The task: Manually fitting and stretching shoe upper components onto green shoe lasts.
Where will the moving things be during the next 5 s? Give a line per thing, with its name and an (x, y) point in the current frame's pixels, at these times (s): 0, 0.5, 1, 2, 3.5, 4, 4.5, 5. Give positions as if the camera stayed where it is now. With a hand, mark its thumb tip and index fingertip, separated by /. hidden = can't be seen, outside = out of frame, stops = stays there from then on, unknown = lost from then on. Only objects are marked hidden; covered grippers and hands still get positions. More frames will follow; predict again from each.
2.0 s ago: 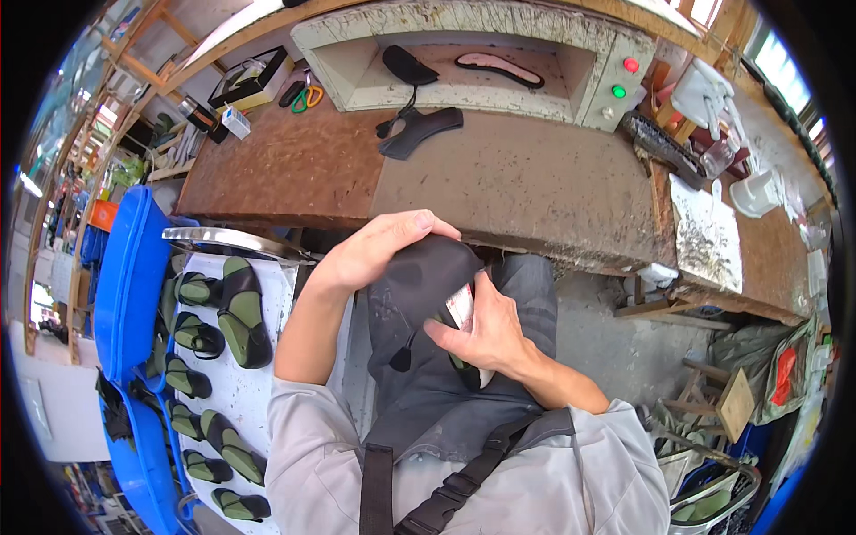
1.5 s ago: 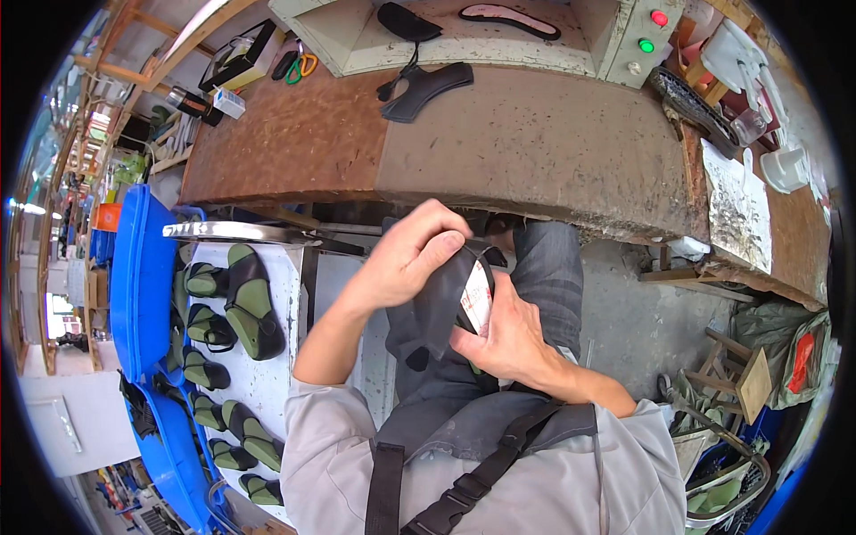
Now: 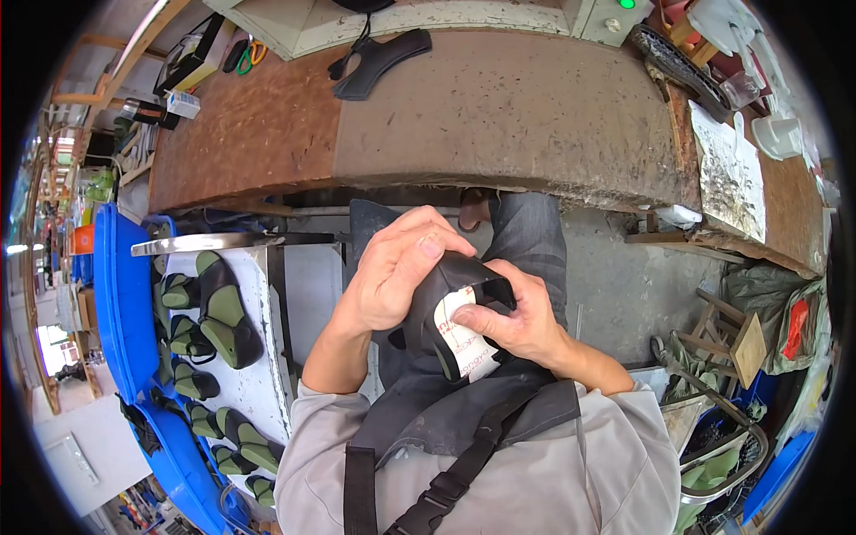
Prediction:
green shoe last with black leather upper: (457, 313) (463, 301) (471, 320) (456, 313) (475, 359) (455, 322) (445, 318) (453, 323)
left hand: (435, 245)/(464, 250) (455, 310)/(452, 222) (488, 361)/(441, 262) (425, 237)/(461, 245) (430, 354)/(473, 284) (419, 259)/(453, 257) (399, 265)/(438, 256) (423, 264)/(450, 261)
right hand: (455, 320)/(466, 279) (462, 312)/(480, 278) (481, 357)/(495, 297) (485, 322)/(528, 280) (478, 367)/(491, 307) (448, 313)/(460, 268) (442, 319)/(455, 267) (455, 316)/(447, 289)

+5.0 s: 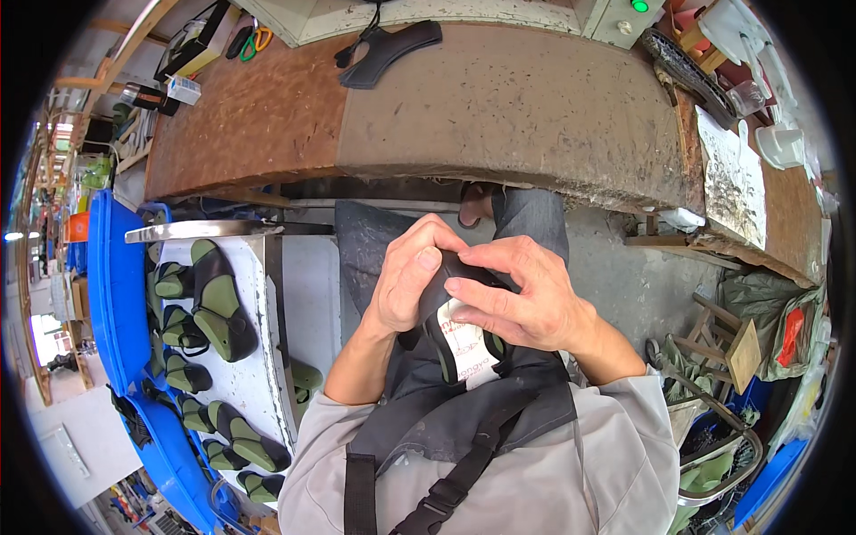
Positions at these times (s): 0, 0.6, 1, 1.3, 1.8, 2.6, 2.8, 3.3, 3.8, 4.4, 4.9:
green shoe last with black leather upper: (461, 318) (456, 308) (455, 308) (458, 306) (469, 305) (485, 310) (495, 300) (505, 283) (498, 291) (493, 300) (468, 309)
left hand: (433, 255)/(459, 254) (412, 230)/(449, 239) (411, 226)/(450, 236) (422, 224)/(462, 237) (440, 215)/(475, 231) (457, 221)/(486, 234) (475, 209)/(496, 224) (488, 196)/(506, 213) (489, 220)/(505, 223) (469, 234)/(487, 222) (437, 294)/(463, 233)
right hand: (463, 311)/(458, 282) (483, 303)/(495, 280) (484, 302)/(495, 291) (489, 312)/(495, 304) (509, 317)/(506, 303) (507, 291)/(513, 287) (512, 293)/(530, 290) (467, 328)/(510, 323) (488, 318)/(515, 333) (484, 317)/(509, 265) (460, 351)/(446, 268)

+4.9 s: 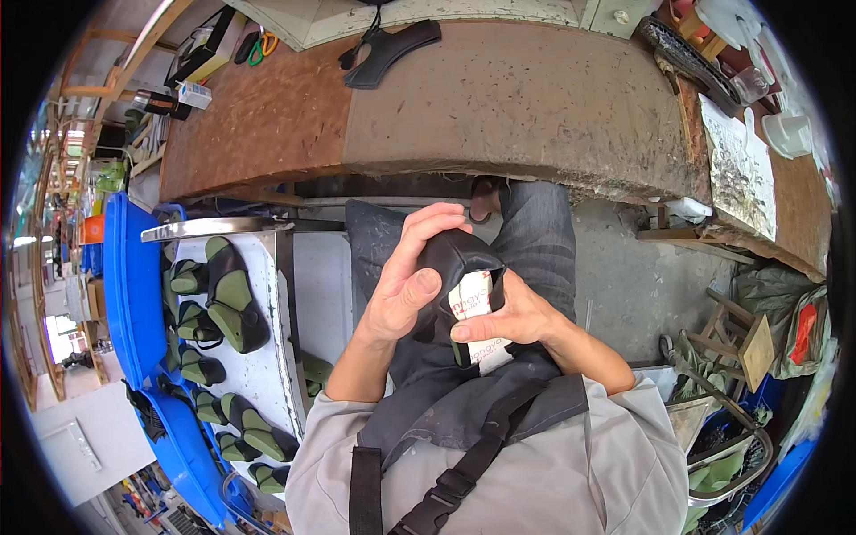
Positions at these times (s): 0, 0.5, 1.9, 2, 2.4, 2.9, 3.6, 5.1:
green shoe last with black leather upper: (467, 297) (467, 304) (481, 363) (474, 360) (482, 340) (536, 284) (518, 306) (483, 302)
left hand: (433, 280)/(461, 222) (444, 282)/(460, 229) (471, 379)/(459, 294) (460, 369)/(466, 284) (449, 318)/(484, 266) (522, 227)/(541, 232) (493, 342)/(531, 228) (490, 272)/(497, 250)
right hand: (459, 338)/(449, 258) (457, 341)/(452, 257) (474, 403)/(453, 318) (460, 401)/(458, 306) (511, 311)/(483, 235) (552, 242)/(513, 191) (544, 319)/(481, 267) (505, 269)/(480, 210)

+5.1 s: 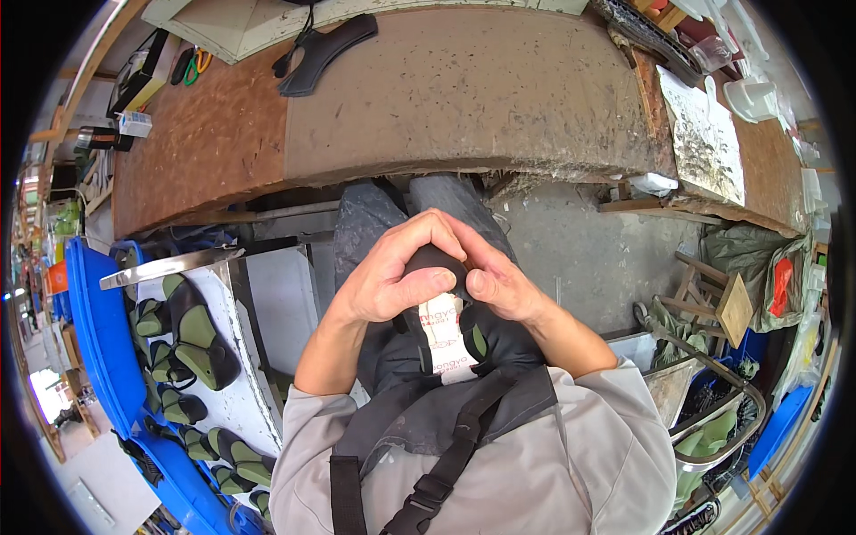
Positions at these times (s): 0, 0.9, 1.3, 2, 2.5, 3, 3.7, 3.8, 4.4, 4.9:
green shoe last with black leather upper: (445, 316) (447, 318) (445, 308) (488, 176) (507, 186) (510, 214) (471, 238) (467, 223) (449, 280) (440, 286)
left hand: (449, 286)/(454, 259) (454, 292)/(458, 256) (444, 360)/(438, 236) (509, 240)/(536, 132) (521, 281)/(556, 114) (489, 308)/(539, 147) (430, 188)/(482, 191) (438, 197)/(482, 202) (441, 327)/(446, 309) (424, 326)/(423, 313)
right hand: (465, 280)/(432, 214) (478, 307)/(438, 248) (452, 366)/(430, 250) (466, 190)/(496, 91) (492, 219)/(509, 88) (487, 235)/(504, 114) (500, 256)/(486, 202) (525, 264)/(509, 204) (424, 195)/(416, 181) (413, 205)/(405, 186)

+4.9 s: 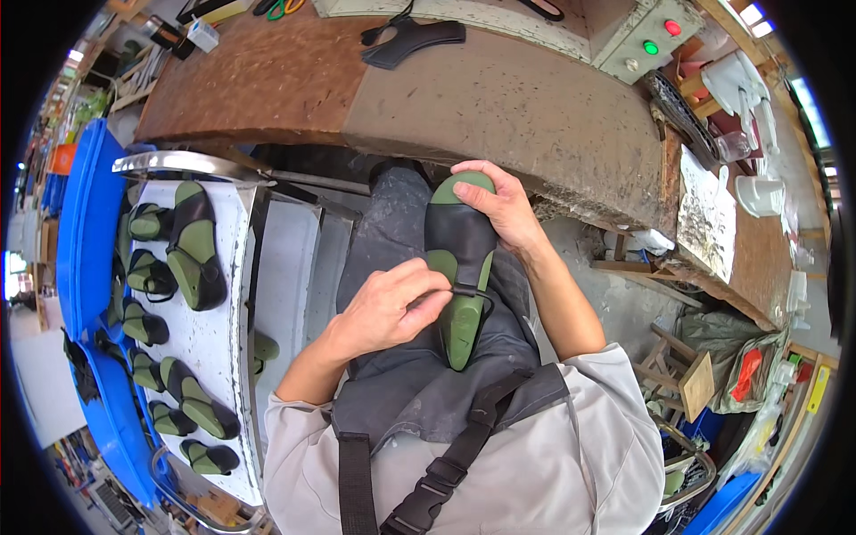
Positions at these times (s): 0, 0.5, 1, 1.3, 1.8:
green shoe last with black leather upper: (461, 265) (443, 271) (463, 267) (470, 267) (442, 250)
left hand: (439, 296)/(443, 282) (442, 295)/(439, 285) (420, 320)/(425, 304) (434, 323)/(431, 305) (441, 310)/(428, 250)
right hand: (458, 189)/(453, 173) (433, 189)/(426, 173) (466, 186)/(461, 166) (480, 185)/(472, 167) (448, 170)/(450, 151)

